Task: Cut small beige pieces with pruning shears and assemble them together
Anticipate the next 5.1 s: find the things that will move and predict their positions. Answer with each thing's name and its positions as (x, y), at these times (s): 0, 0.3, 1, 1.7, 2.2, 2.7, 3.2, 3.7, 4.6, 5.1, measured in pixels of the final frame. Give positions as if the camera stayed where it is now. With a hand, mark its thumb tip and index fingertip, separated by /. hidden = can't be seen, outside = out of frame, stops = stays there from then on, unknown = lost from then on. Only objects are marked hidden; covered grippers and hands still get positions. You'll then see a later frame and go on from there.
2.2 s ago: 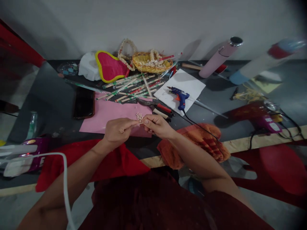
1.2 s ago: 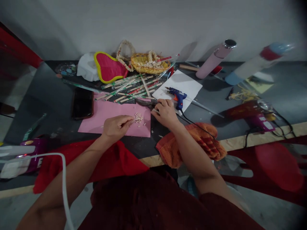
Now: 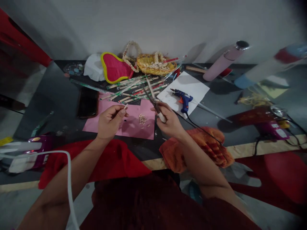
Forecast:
pruning shears with red and black handles: (155, 103) (146, 111) (143, 113) (144, 116) (145, 116) (145, 115) (146, 117) (145, 114) (146, 115) (149, 119)
thin beige wooden stick: (124, 110) (122, 108) (123, 114) (125, 116) (128, 119) (128, 116) (130, 121) (128, 115) (129, 117) (132, 128)
left hand: (125, 110)/(126, 108) (123, 109)/(124, 107) (129, 113)/(131, 115) (129, 116)/(132, 119) (131, 117)/(132, 123) (132, 116)/(133, 118) (134, 121)/(135, 123) (132, 116)/(133, 114) (133, 118)/(135, 119) (133, 127)/(133, 132)
right hand: (158, 119)/(152, 113) (155, 123)/(147, 115) (153, 125)/(145, 116) (149, 124)/(146, 112) (152, 123)/(146, 108) (151, 122)/(147, 112) (152, 123)/(145, 110) (151, 121)/(148, 110) (154, 124)/(147, 111) (156, 125)/(147, 107)

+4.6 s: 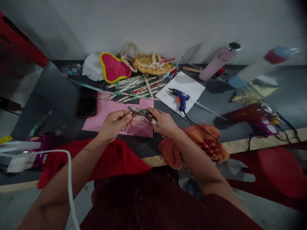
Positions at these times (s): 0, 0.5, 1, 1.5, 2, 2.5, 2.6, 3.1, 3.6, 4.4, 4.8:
pruning shears with red and black handles: (145, 113) (148, 117) (154, 107) stops
thin beige wooden stick: (129, 115) (132, 125) (133, 118) (139, 124) (133, 119) (136, 121) (136, 121) (137, 121) stops
left hand: (133, 115)/(134, 117) (133, 124)/(133, 130) (136, 120)/(137, 118) (138, 125)/(141, 125) (135, 119)/(137, 117) (137, 122)/(138, 120) (137, 121)/(138, 120) (138, 123)/(139, 121) (137, 121)/(139, 118) (140, 123)/(142, 121) (140, 123)/(141, 121)
right hand: (152, 122)/(146, 110) (154, 123)/(145, 106) (154, 115)/(156, 102) (144, 123)/(145, 133) (152, 115)/(149, 123) (150, 119)/(144, 117) (152, 116)/(145, 114) (148, 120)/(144, 116) (145, 121)/(143, 121) (141, 124)/(142, 123) (142, 124)/(142, 125)

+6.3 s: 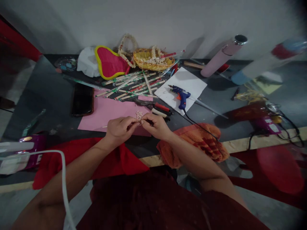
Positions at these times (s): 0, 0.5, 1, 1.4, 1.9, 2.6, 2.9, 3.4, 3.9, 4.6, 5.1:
pruning shears with red and black handles: (153, 105) (153, 105) (153, 105) (153, 105) (153, 105) (154, 94) (160, 94) (142, 110) (141, 112) stops
thin beige wooden stick: (137, 122) (136, 121) (136, 121) (137, 121) (128, 114) (125, 111) (124, 110) (117, 104) (119, 107) (123, 112) (121, 113)
left hand: (137, 124)/(136, 122) (136, 122)/(136, 121) (135, 122)/(136, 121) (135, 122)/(136, 121) (129, 115)/(129, 113) (126, 111)/(127, 113) (125, 110)/(125, 112) (118, 104)/(119, 106) (120, 105)/(121, 108) (126, 111)/(127, 114) (126, 112)/(127, 116)
right hand: (142, 122)/(140, 124) (140, 124)/(139, 124) (140, 123)/(139, 123) (141, 123)/(139, 123) (151, 112)/(146, 112) (156, 105)/(159, 106) (154, 112)/(153, 104) (151, 123)/(143, 114) (150, 125)/(142, 116) (149, 122)/(144, 112) (146, 123)/(143, 110)

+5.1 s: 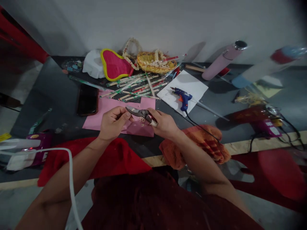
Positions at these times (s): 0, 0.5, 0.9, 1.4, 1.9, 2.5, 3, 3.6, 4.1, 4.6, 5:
thin beige wooden stick: (127, 113) (129, 113) (130, 115) (130, 113) (129, 115) (131, 117) (131, 114) (132, 117) (131, 116) (133, 115) (133, 122)
left hand: (131, 112)/(131, 116) (133, 114)/(133, 118) (133, 114)/(132, 119) (132, 114)/(133, 115) (132, 114)/(132, 118) (134, 117)/(134, 120) (134, 114)/(134, 117) (135, 117)/(135, 120) (134, 116)/(134, 121) (136, 117)/(137, 120) (137, 123)/(135, 126)

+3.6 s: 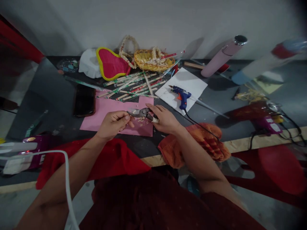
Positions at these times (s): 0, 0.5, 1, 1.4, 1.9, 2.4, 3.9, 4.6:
pruning shears with red and black handles: (145, 112) (144, 113) (145, 113) (146, 117) (160, 108) (158, 107) (153, 109) (144, 113)
thin beige wooden stick: (129, 117) (128, 117) (130, 115) (130, 123) (122, 121) (125, 121) (126, 109) (129, 114)
left hand: (132, 117)/(133, 120) (131, 116)/(132, 121) (133, 117)/(134, 120) (133, 124)/(132, 127) (128, 112)/(128, 113) (129, 113)/(130, 113) (128, 109)/(129, 109) (133, 114)/(134, 115)
right hand: (152, 121)/(146, 104) (151, 121)/(145, 108) (152, 119)/(146, 105) (152, 120)/(146, 105) (157, 111)/(158, 97) (156, 111)/(156, 98) (153, 118)/(150, 111) (149, 122)/(146, 114)

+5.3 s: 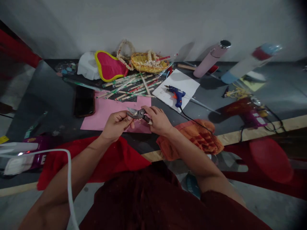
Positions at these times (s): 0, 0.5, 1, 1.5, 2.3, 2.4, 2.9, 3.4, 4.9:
pruning shears with red and black handles: (142, 114) (141, 114) (143, 111) (145, 114) (156, 100) stops
thin beige wooden stick: (131, 118) (130, 119) (129, 115) (132, 120) (133, 116) (135, 117) (139, 120) (134, 117) (135, 117)
left hand: (134, 117)/(135, 122) (133, 115)/(135, 121) (133, 115)/(133, 117) (136, 120)/(136, 122) (135, 118)/(135, 117) (135, 119)/(136, 118) (135, 123)/(140, 122) (134, 118)/(135, 116) (135, 119)/(136, 117)
right hand: (147, 122)/(141, 107) (147, 120)/(141, 108) (149, 119)/(144, 104) (150, 119)/(143, 107) (155, 105)/(156, 101) (152, 108)/(149, 110) (143, 119)/(144, 127) (150, 113)/(149, 113) (146, 122)/(139, 122)

